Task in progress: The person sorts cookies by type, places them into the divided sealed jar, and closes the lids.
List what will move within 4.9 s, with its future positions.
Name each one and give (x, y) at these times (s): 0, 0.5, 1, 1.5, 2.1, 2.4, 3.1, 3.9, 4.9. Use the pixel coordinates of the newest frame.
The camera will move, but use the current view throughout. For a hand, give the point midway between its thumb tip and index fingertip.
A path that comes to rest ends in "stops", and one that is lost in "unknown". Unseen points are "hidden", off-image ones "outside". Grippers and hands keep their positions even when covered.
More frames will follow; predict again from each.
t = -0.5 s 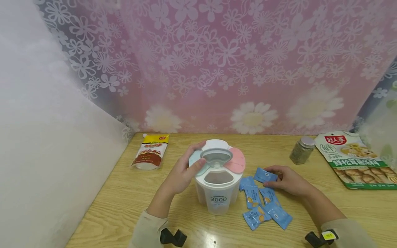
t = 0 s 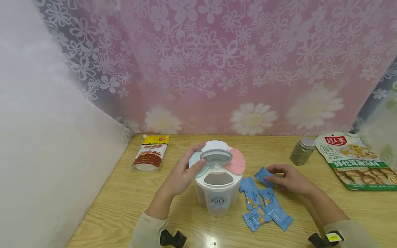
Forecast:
small blue cookie packet: (265, 177) (264, 175) (263, 175) (261, 173) (232, 168) (222, 174) hidden hidden hidden
right hand: (268, 175) (269, 173) (270, 173) (270, 171) (242, 167) (231, 174) (241, 169) (266, 180) (278, 205)

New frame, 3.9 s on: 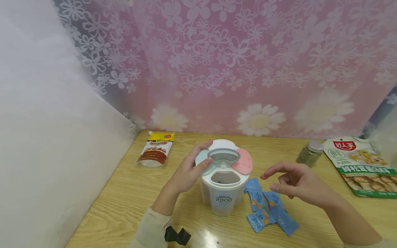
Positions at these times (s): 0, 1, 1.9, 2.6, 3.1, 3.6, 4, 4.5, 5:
small blue cookie packet: (285, 220) (285, 220) (284, 217) (288, 212) (284, 203) (274, 197) (255, 177) (230, 167) hidden
right hand: (273, 181) (284, 208) (283, 211) (286, 197) (284, 188) (278, 182) (266, 164) (244, 159) (241, 167)

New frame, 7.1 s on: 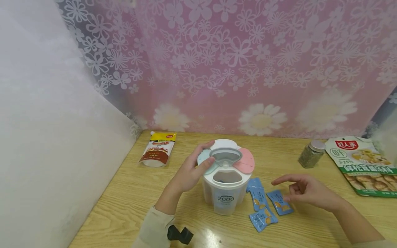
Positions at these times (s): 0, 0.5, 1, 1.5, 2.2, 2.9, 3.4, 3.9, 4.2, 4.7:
small blue cookie packet: (280, 203) (280, 203) (281, 199) (281, 196) (276, 186) (270, 179) (244, 165) hidden hidden hidden
right hand: (283, 189) (282, 198) (280, 196) (280, 188) (277, 179) (271, 173) (246, 162) (239, 170) (243, 171) (257, 173)

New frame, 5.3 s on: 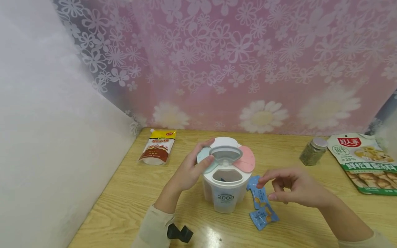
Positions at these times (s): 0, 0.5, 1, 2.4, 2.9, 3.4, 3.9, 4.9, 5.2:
small blue cookie packet: (264, 217) (264, 217) (263, 217) (272, 212) (270, 203) (267, 194) (247, 168) (225, 179) (225, 179)
right hand: (270, 190) (266, 208) (267, 214) (272, 207) (272, 197) (271, 187) (252, 162) (247, 168) (260, 170)

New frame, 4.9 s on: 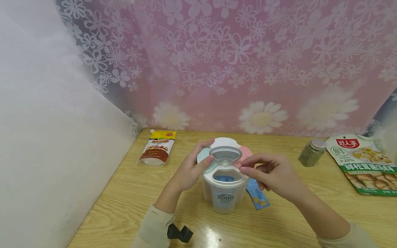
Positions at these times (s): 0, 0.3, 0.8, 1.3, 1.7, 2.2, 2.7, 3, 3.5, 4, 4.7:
small blue cookie packet: (259, 198) (259, 198) (259, 198) (259, 198) (259, 198) (258, 198) (257, 198) (259, 198) (261, 193) (264, 192) (267, 190)
right hand: (247, 168) (259, 170) (270, 174) (264, 182) (264, 190) (262, 192) (261, 192) (264, 190) (268, 185) (272, 183) (278, 181)

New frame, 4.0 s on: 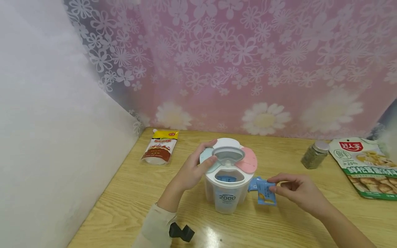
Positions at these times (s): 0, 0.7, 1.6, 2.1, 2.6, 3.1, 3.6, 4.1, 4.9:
small blue cookie packet: (267, 193) (269, 191) (255, 173) (239, 164) (233, 170) (229, 179) stops
right hand: (275, 185) (281, 182) (269, 165) (253, 160) (245, 170) (261, 171) (268, 170) (267, 175) (262, 178)

